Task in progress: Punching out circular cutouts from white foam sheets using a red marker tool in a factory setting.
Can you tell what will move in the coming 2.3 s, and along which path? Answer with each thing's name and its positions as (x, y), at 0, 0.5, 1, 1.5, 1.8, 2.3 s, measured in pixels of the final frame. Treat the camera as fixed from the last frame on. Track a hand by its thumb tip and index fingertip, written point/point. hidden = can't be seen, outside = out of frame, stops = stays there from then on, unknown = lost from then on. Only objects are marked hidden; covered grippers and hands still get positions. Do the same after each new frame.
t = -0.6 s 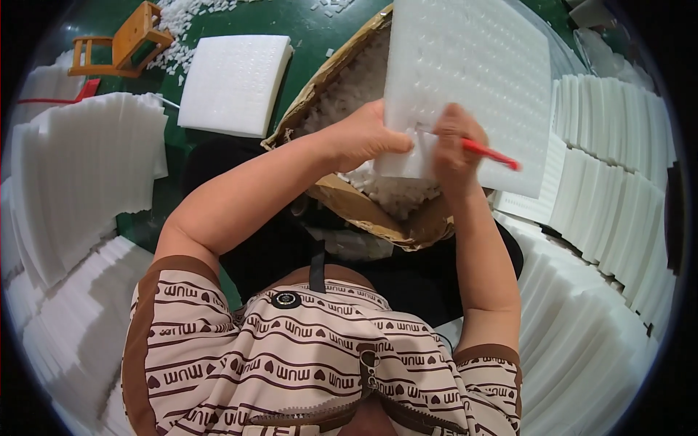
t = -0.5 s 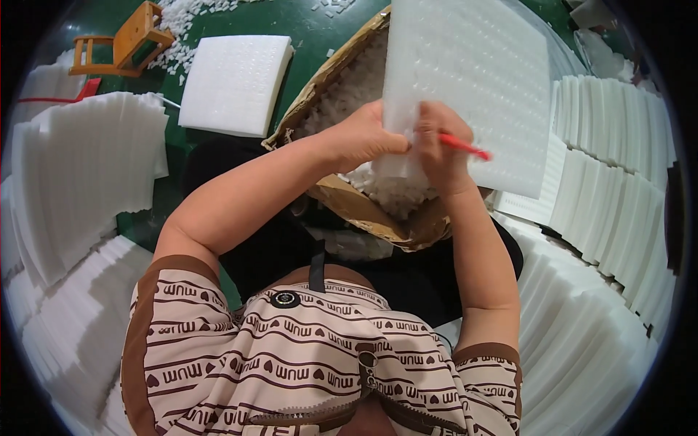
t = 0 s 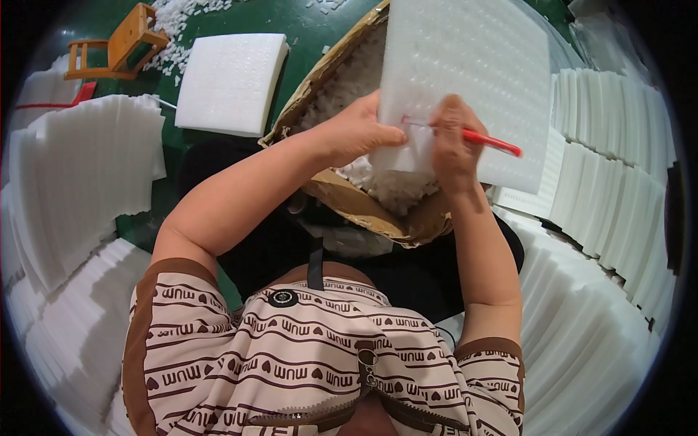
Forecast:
red pen: (464, 134) (493, 148) (474, 150) (438, 157) (461, 152) (423, 163)
left hand: (403, 139)/(411, 111) (392, 98)/(394, 106) (398, 103)/(396, 107) (401, 104)/(399, 111) (403, 102)/(400, 115) (405, 111)/(393, 127)
right hand: (458, 102)/(444, 130) (486, 119)/(474, 147) (453, 122)/(449, 141) (422, 121)/(426, 140) (434, 122)/(431, 142) (410, 123)/(408, 140)

